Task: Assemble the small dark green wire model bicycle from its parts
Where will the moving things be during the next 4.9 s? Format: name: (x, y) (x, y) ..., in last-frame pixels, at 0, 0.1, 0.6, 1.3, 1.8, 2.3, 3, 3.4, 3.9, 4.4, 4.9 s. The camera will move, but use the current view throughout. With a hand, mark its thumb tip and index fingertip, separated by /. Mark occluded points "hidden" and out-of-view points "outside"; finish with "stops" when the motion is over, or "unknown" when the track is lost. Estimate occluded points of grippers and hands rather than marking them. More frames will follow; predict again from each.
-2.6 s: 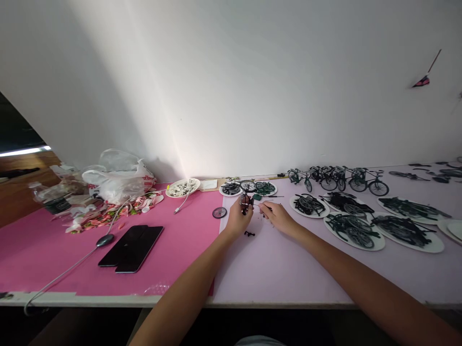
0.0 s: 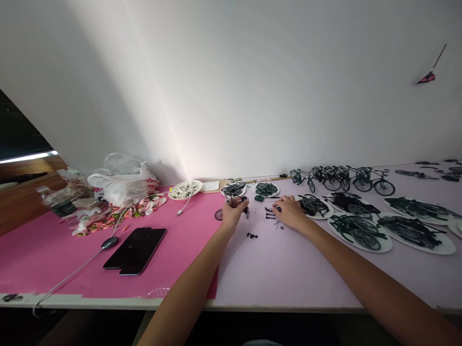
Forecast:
dark green model bicycle frame: (236, 199) (237, 199) (240, 201) (240, 201) (242, 201) (243, 200) (246, 203) (248, 205) stops
small black pedal crank: (249, 235) (249, 235) (249, 235) (251, 227) (257, 209) (257, 205) (256, 209) (257, 209) stops
left hand: (249, 199)/(242, 200) (251, 201)/(244, 202) (254, 203)/(247, 203) (254, 204)/(247, 205) (252, 204)/(249, 205) (250, 201)/(251, 203) (254, 203)/(254, 207) (256, 204)/(255, 210) (257, 208)/(257, 210) stops
right hand: (272, 207)/(273, 208) (270, 207)/(270, 207) (254, 241)/(255, 234) (255, 228)/(256, 229) (260, 210)/(256, 210) (260, 208)/(254, 205) (257, 210)/(256, 211) (258, 209)/(257, 208) (258, 207)/(261, 206) stops

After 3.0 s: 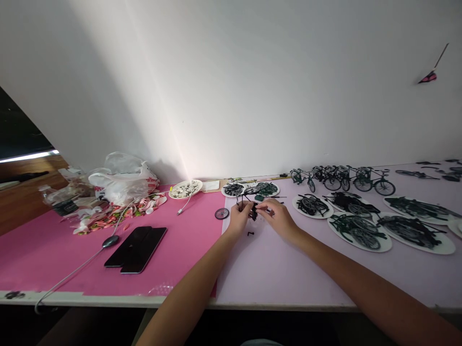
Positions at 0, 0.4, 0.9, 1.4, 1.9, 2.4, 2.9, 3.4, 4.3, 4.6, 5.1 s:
left hand: (254, 202)/(254, 207) (256, 203)/(255, 209) (258, 207)/(257, 209) (260, 209)/(258, 209) (259, 210)/(259, 209) (260, 210)/(260, 209) (266, 212)/(262, 207) (266, 210)/(259, 205) (260, 207)/(253, 203) stops
right hand: (257, 210)/(256, 210) (258, 208)/(257, 207) (258, 206)/(261, 205) (258, 207)/(261, 205) (259, 207)/(261, 205) (259, 208)/(261, 206) (259, 207)/(261, 205) (263, 203)/(262, 206) (260, 219)/(259, 221) (261, 218)/(259, 219) (265, 217)/(261, 218)

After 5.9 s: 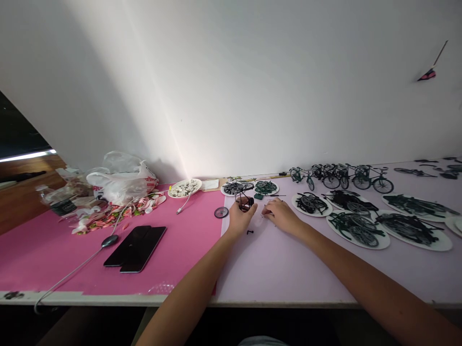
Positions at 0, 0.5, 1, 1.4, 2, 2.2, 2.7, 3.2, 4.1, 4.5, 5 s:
left hand: (257, 205)/(250, 201) (258, 205)/(251, 202) (262, 207)/(253, 203) (263, 208)/(255, 204) (267, 210)/(260, 208) (267, 211)/(260, 210) (264, 208)/(259, 209) stops
right hand: (265, 214)/(262, 216) (264, 215)/(262, 217) (265, 215)/(264, 217) (270, 208)/(266, 211) (265, 203)/(263, 206) (264, 204)/(262, 207) (263, 205)/(260, 207) (263, 206)/(259, 207) (284, 206)/(272, 204) (281, 203)/(273, 197) (283, 194)/(276, 193)

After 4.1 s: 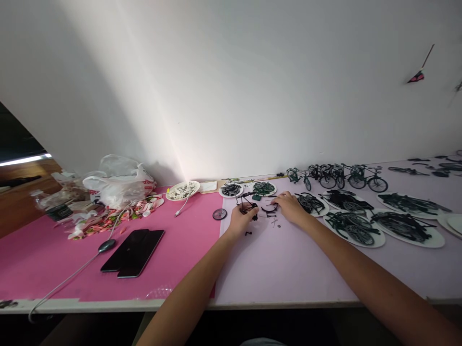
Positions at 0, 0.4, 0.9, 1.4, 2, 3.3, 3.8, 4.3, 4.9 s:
left hand: (260, 208)/(254, 209) (261, 208)/(255, 209) (261, 209)/(255, 209) (258, 210)/(253, 207) (256, 208)/(249, 205) (255, 207)/(248, 204) (251, 203)/(245, 201) (250, 202)/(245, 201) (256, 208)/(250, 205)
right hand: (282, 207)/(270, 205) (279, 203)/(271, 198) (281, 194)/(274, 194) (265, 199)/(264, 200) (264, 202)/(262, 205) (260, 205)/(258, 205) (255, 219)/(251, 214) (253, 221)/(248, 220) (253, 222)/(253, 224)

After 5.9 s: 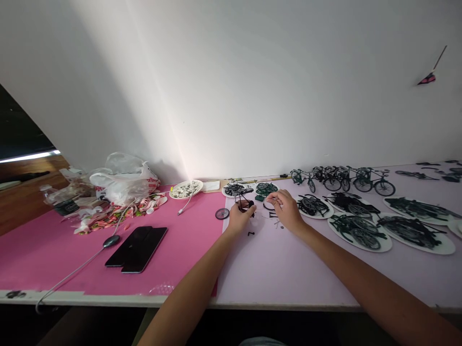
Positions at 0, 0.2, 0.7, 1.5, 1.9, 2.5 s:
left hand: (257, 206)/(250, 204) (262, 207)/(256, 205) stops
right hand: (270, 199)/(267, 202) (267, 201)/(265, 205) (264, 204)/(263, 208) (260, 204)/(265, 205) stops

